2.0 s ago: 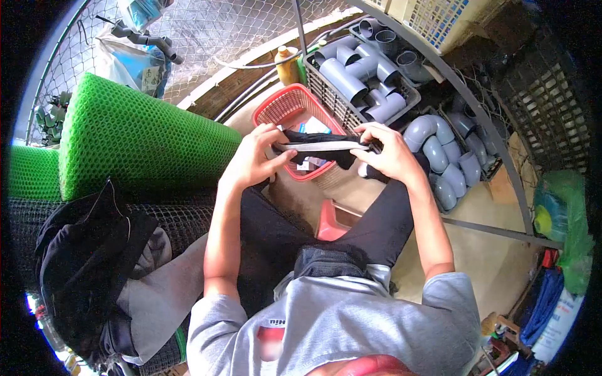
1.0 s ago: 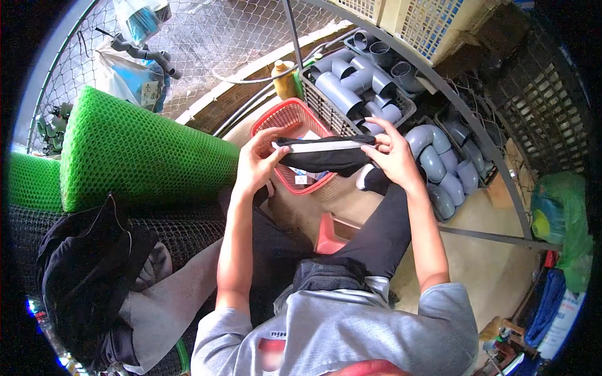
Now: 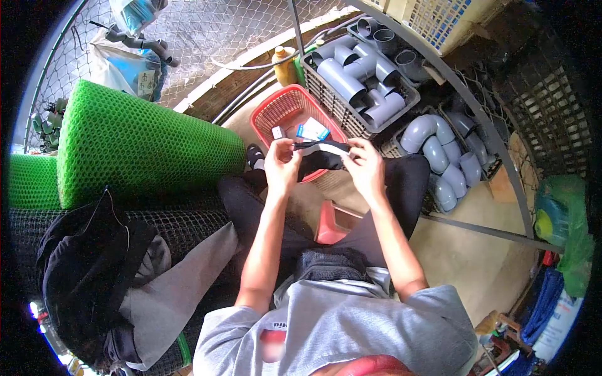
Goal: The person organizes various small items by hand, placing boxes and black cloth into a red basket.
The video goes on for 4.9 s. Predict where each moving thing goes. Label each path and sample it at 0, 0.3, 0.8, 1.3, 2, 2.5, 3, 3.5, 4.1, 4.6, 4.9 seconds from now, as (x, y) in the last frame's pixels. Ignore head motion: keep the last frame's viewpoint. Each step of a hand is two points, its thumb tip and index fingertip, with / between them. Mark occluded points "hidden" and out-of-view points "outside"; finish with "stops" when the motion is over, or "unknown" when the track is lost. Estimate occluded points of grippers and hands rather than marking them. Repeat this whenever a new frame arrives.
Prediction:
black cloth with grey stripe: (321, 157) (323, 171) (323, 169) (330, 170) (312, 154) (343, 168) (344, 166) (342, 171) (325, 162) (288, 175) (260, 182)
left hand: (300, 151)/(293, 144) (317, 162)/(308, 153) (324, 169)/(314, 153) (305, 166)/(291, 133) (266, 115)/(254, 102) (311, 153)/(309, 141) (328, 177)/(333, 161) (330, 171)/(329, 151) (296, 145)/(293, 137) (259, 168)/(286, 152) (237, 178)/(261, 161)
right hand: (344, 156)/(351, 141) (332, 165)/(340, 151) (336, 172)/(334, 154) (364, 140)/(337, 138) (373, 150)/(325, 141) (382, 150)/(345, 136) (383, 152)/(343, 144) (379, 152)/(341, 145) (335, 174)/(336, 156) (372, 123)/(372, 95) unknown

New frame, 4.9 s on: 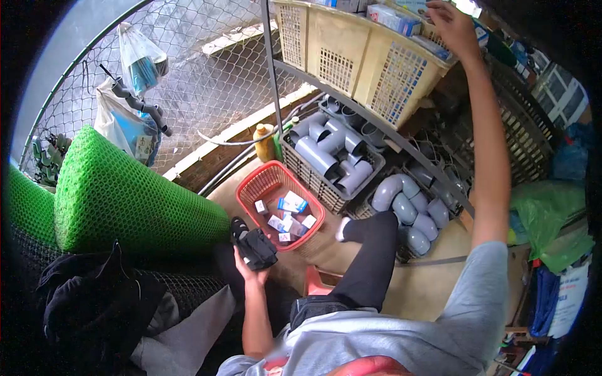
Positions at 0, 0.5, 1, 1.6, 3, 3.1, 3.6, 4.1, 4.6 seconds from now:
black cloth with grey stripe: (256, 249) (252, 247) (255, 246) (255, 246) (292, 250) (291, 248) (297, 240) (289, 241) (287, 243)
white and blue PVC valve box: (393, 20) (390, 20) (390, 19) (390, 6) (330, 221) (329, 217) (323, 213) (317, 219) (319, 217)
left hand: (235, 245)/(255, 231) (233, 243)/(250, 231) (236, 242)/(254, 231) (235, 242)/(254, 231) (314, 260)/(302, 233) (312, 258)/(300, 232) (312, 244)/(302, 222) (302, 248)/(297, 224) (303, 250)/(296, 232)
right hand: (429, 16)/(433, 6) (406, 31)/(414, 20) (401, 34)/(412, 20) (408, 26)/(417, 5) (332, 249)/(312, 238) (329, 249)/(312, 237) (339, 222)/(314, 221) (332, 220)/(307, 225) (327, 230)/(307, 228)

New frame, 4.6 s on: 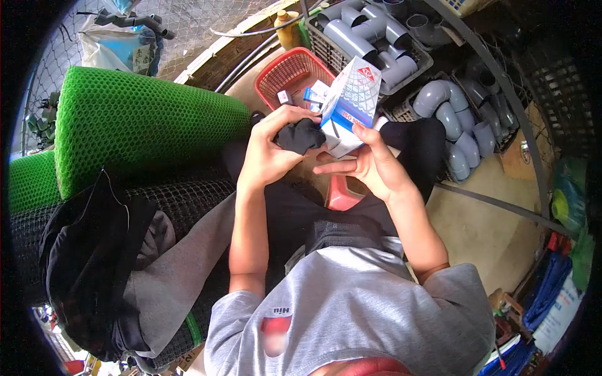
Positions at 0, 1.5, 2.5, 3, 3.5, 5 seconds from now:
black cloth with grey stripe: (300, 137) (309, 149) (321, 198) (324, 203) (322, 207) (340, 141)
white and blue PVC valve box: (350, 106) (349, 96) (339, 134) (342, 143) (354, 139) (358, 167)
left hand: (322, 149)/(314, 122) (325, 146)/(322, 105) (309, 173)/(320, 148) (308, 170)/(324, 148) (312, 159)/(334, 127) (347, 157)/(349, 119)
right hand: (360, 122)/(331, 118) (342, 144)/(334, 117) (370, 118)/(377, 71) (364, 122)/(360, 83) (389, 120)/(381, 78) (371, 129)/(357, 112)

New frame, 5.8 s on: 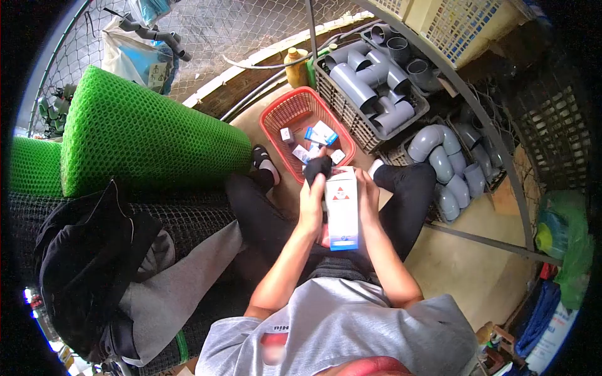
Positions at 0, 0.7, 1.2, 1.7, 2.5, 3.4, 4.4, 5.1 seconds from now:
black cloth with grey stripe: (317, 169) (319, 178) (321, 183) (346, 200) (334, 181) (348, 164) (307, 197) hidden
white and blue PVC valve box: (342, 208) (349, 181) (346, 183) (348, 173) (353, 183) (354, 176) (332, 189) (324, 189)
left hand: (328, 179)/(326, 156) (346, 213)/(338, 173) (335, 190)/(330, 172) (348, 211)/(349, 166) (339, 201)/(345, 154) (352, 206)/(367, 167) (323, 197)/(328, 168) (322, 186)/(298, 151)
right hand: (355, 173)/(346, 169) (364, 168)/(341, 163) (370, 169)/(351, 159) (362, 171)/(356, 155) (370, 177)/(353, 166) (361, 184)/(359, 165) (356, 172)/(340, 160) (342, 183)/(331, 178)

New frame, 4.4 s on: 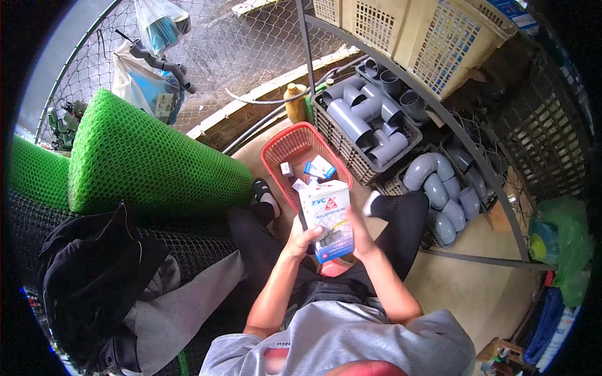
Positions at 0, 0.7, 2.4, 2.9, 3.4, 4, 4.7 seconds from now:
black cloth with grey stripe: (305, 228) hidden (323, 215) (330, 230) (337, 219) (335, 230) (364, 231)
white and blue PVC valve box: (328, 221) (321, 221) (309, 230) (290, 218) (300, 225) (298, 214) (287, 167)
left hand: (320, 229)/(325, 201) (319, 219)/(296, 186) (306, 225)/(280, 194) (302, 227)/(235, 216) (314, 236)/(267, 217) (310, 223)/(272, 208) (296, 171)/(275, 157)
right hand: (350, 205)/(335, 194) (339, 215)/(328, 211) (321, 230)/(321, 208) (325, 226)/(311, 211) (321, 235)/(313, 218) (340, 222)/(323, 214) (373, 220)/(364, 217)

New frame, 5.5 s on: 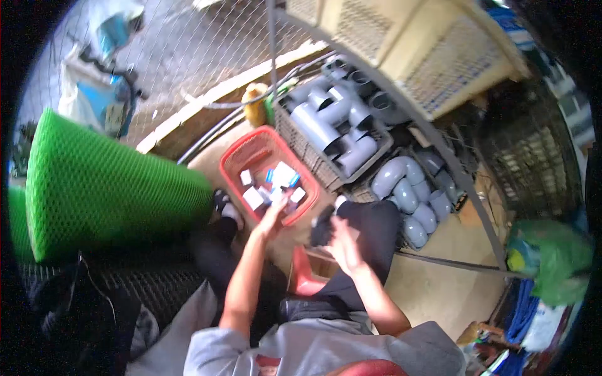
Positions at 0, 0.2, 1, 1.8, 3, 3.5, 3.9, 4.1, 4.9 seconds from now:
black cloth with grey stripe: (323, 228) (283, 227) (255, 243) (265, 241) (296, 233) (297, 239) (295, 248) (313, 253) (329, 254)
white and blue carton: hidden hidden outside (561, 171) (311, 240) (312, 242) (314, 244) (323, 239) (321, 268)
left hand: (286, 201)/(290, 194) (277, 211)/(295, 204) (241, 228)/(258, 217) (253, 227)/(262, 216) (299, 228)/(294, 209) (297, 238)/(286, 215) (301, 243)/(294, 226) (313, 249)/(309, 238) (324, 257)/(325, 236)
right hand: (346, 221)/(332, 215) (366, 202)/(372, 175) (454, 19)/(441, 6) (589, 199)/(587, 163) (318, 238)/(322, 210) (311, 238)/(315, 215) (318, 248)/(330, 218) (343, 227)/(330, 210) (326, 245)/(307, 230)

